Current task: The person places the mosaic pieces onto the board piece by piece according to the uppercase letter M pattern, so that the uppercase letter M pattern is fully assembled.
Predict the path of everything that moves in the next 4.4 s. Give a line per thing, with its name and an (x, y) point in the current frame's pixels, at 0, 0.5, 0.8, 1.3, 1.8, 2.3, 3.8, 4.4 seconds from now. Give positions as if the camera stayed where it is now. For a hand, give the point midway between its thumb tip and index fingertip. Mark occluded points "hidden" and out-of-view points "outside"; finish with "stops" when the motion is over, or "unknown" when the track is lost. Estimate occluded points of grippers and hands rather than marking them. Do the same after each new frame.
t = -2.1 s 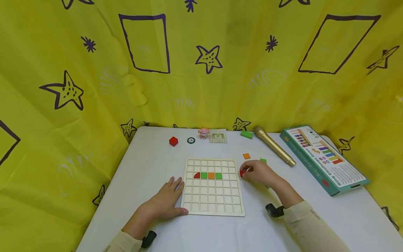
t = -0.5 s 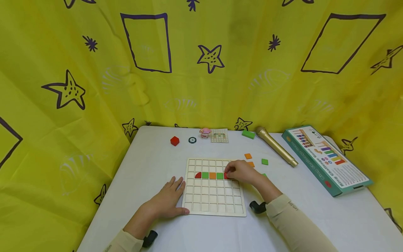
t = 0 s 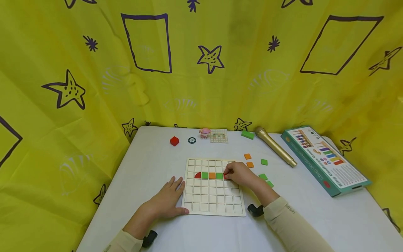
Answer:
green square mosaic piece: (269, 184) (269, 184) (269, 184) (269, 184) (269, 184) (268, 184) (254, 179) (235, 176)
right hand: (228, 177) (228, 177) (231, 175) (247, 175) (263, 178) (270, 184) (257, 178) (239, 175)

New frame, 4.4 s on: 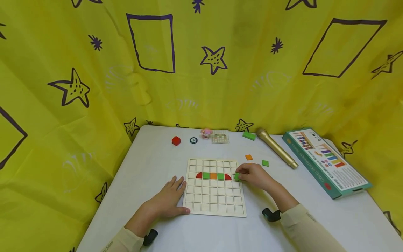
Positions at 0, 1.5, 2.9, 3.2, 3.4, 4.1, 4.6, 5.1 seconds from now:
green square mosaic piece: (237, 176) (208, 178) (198, 182) stops
right hand: (240, 176) (212, 177) (201, 182) (201, 182) (201, 182) (206, 179) (220, 171) (234, 167)

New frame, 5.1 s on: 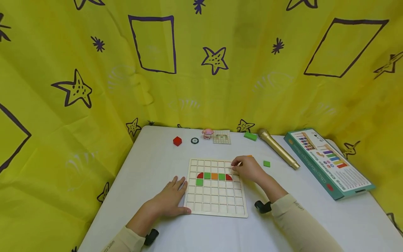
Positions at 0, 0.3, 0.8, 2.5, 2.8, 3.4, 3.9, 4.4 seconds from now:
orange square mosaic piece: hidden hidden hidden (253, 167) (250, 166) (238, 169) (229, 172) (223, 175)
right hand: (235, 168) (241, 166) (250, 165) (256, 166) (253, 166) (241, 168) (233, 171) (226, 174)

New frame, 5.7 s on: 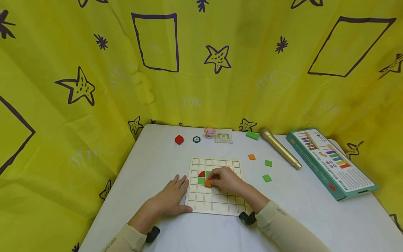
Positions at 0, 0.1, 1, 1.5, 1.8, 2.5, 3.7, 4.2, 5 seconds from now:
orange square mosaic piece: (208, 183) (207, 184) (200, 189) stops
right hand: (212, 182) (210, 183) (203, 189) (203, 191) (208, 187) (226, 179) (255, 175) (264, 177) (270, 179)

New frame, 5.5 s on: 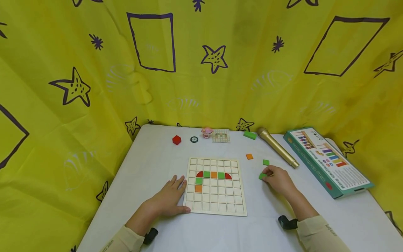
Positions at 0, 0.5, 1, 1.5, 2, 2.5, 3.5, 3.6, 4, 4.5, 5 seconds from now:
green square mosaic piece: (262, 176) (257, 174) (247, 172) (237, 174) (225, 177) (219, 180) (213, 182) stops
right hand: (266, 177) (261, 174) (251, 171) (241, 173) (230, 176) (223, 178) (217, 183) (217, 183) (217, 183) (224, 178) (239, 168)

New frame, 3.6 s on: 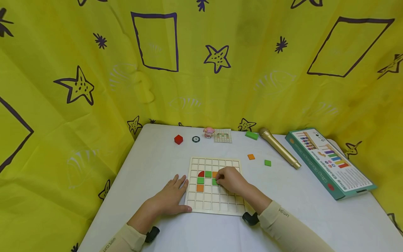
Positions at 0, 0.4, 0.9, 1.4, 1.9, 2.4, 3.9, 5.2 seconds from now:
green square mosaic piece: (268, 163) (268, 163) (268, 163) (268, 163) hidden hidden (267, 163) (238, 174)
right hand: (219, 183) (219, 183) (226, 177) (241, 168) (257, 163) (267, 161) (270, 164) (243, 174)

